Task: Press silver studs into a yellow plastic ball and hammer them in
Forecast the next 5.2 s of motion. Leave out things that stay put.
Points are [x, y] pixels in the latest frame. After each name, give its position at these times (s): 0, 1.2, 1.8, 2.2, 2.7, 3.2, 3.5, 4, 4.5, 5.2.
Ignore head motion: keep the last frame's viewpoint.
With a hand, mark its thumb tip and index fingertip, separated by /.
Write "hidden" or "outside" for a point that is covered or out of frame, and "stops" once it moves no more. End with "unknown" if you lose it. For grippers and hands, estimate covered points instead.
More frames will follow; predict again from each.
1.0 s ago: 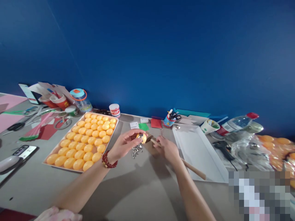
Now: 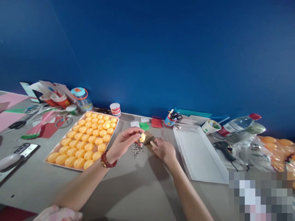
yellow plastic ball with silver studs: [142, 137] [144, 140] [146, 144] stops
left hand: [139, 135]/[144, 132] [144, 142]/[149, 134] [147, 150]/[151, 137] stops
right hand: [155, 147]/[155, 144] [152, 145]/[155, 146] [152, 151]/[153, 151] [149, 151]/[152, 152] [152, 148]/[153, 150] stops

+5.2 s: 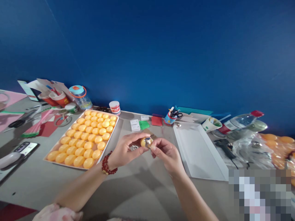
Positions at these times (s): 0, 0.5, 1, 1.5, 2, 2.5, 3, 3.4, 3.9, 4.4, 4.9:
yellow plastic ball with silver studs: [147, 142] [146, 142] [146, 143] [147, 144] [146, 142] [141, 138] [141, 139] [141, 139] [141, 139] [137, 132] [138, 134]
wooden-handled hammer: [163, 153] [163, 153] [163, 153] [163, 153] [163, 153] [163, 154] [163, 153] [163, 154] [163, 154] [165, 139] [161, 143]
left hand: [147, 149]/[150, 136] [146, 149]/[150, 135] [147, 149]/[150, 136] [147, 151]/[150, 137] [147, 148]/[150, 135] [144, 143]/[145, 132] [143, 143]/[145, 133] [143, 142]/[145, 134] [143, 142]/[147, 135] [140, 136]/[142, 127] [141, 137]/[143, 130]
right hand: [152, 145]/[153, 148] [152, 144]/[152, 148] [152, 145]/[153, 149] [151, 147]/[153, 150] [158, 143]/[156, 145] [158, 150]/[157, 147] [157, 148]/[155, 145] [157, 148]/[154, 145] [158, 148]/[157, 146] [160, 136]/[160, 141] [155, 141]/[153, 138]

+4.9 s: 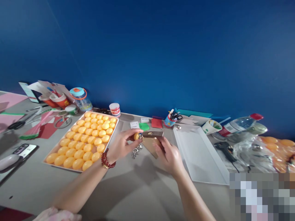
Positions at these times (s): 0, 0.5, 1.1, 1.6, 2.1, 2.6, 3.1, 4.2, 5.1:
wooden-handled hammer: [161, 146] [160, 148] [161, 148] [161, 149] [161, 148] [161, 150] [163, 148] [164, 151] [168, 152]
right hand: [156, 144]/[153, 141] [155, 145]/[152, 141] [156, 145]/[154, 142] [155, 146]/[155, 144] [156, 146]/[155, 144] [156, 148]/[155, 146] [157, 146]/[156, 143] [159, 148]/[157, 148] [159, 144]/[160, 143]

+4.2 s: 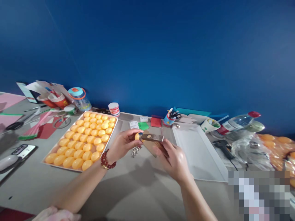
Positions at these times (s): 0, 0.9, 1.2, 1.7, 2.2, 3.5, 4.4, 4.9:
yellow plastic ball with silver studs: [139, 137] [137, 137] [131, 131] [140, 138] [141, 140] [148, 147] [147, 147] [146, 144]
wooden-handled hammer: [163, 149] [167, 150] [166, 152] [164, 153] [166, 158] stops
left hand: [143, 142]/[143, 133] [139, 138]/[140, 134] [133, 131]/[135, 127] [142, 140]/[145, 134] [143, 139]/[145, 135] [147, 146]/[152, 146] [146, 143]/[152, 144] [147, 143]/[150, 141]
right hand: [157, 147]/[156, 146] [158, 142]/[159, 142] [157, 143]/[158, 143] [155, 143]/[156, 142] [152, 145]/[149, 135] [145, 151]/[145, 140] [141, 152]/[143, 140] [142, 150]/[144, 137]

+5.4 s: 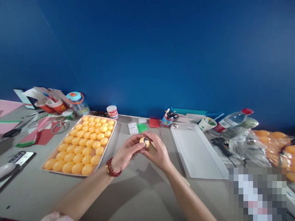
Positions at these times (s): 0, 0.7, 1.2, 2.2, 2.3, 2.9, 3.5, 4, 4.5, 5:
yellow plastic ball with silver studs: [145, 142] [138, 134] [140, 137] [144, 143] stops
small silver stud: hidden [137, 150] [140, 150] [150, 148] stops
left hand: [145, 142]/[147, 137] [137, 137]/[138, 129] [139, 140]/[142, 131] [145, 149]/[146, 136] [146, 150]/[147, 138] stops
right hand: [141, 150]/[145, 134] [140, 152]/[137, 153] [142, 153]/[141, 152] [152, 149]/[153, 150] [151, 149]/[152, 150] [152, 147]/[152, 150] stops

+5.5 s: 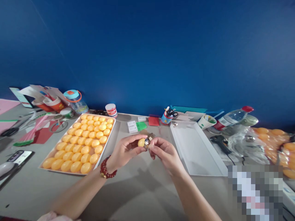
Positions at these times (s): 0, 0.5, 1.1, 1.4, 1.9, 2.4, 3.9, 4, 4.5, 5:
yellow plastic ball with silver studs: [143, 143] [144, 143] [143, 144] [143, 144] [143, 145] [143, 147] stops
left hand: [145, 149]/[147, 138] [145, 149]/[147, 139] [145, 150]/[147, 139] [145, 149]/[149, 138] [145, 152]/[149, 139] [146, 151]/[150, 142] [146, 153]/[150, 146] [145, 152]/[150, 146] [145, 153]/[150, 147] [147, 154]/[151, 144]

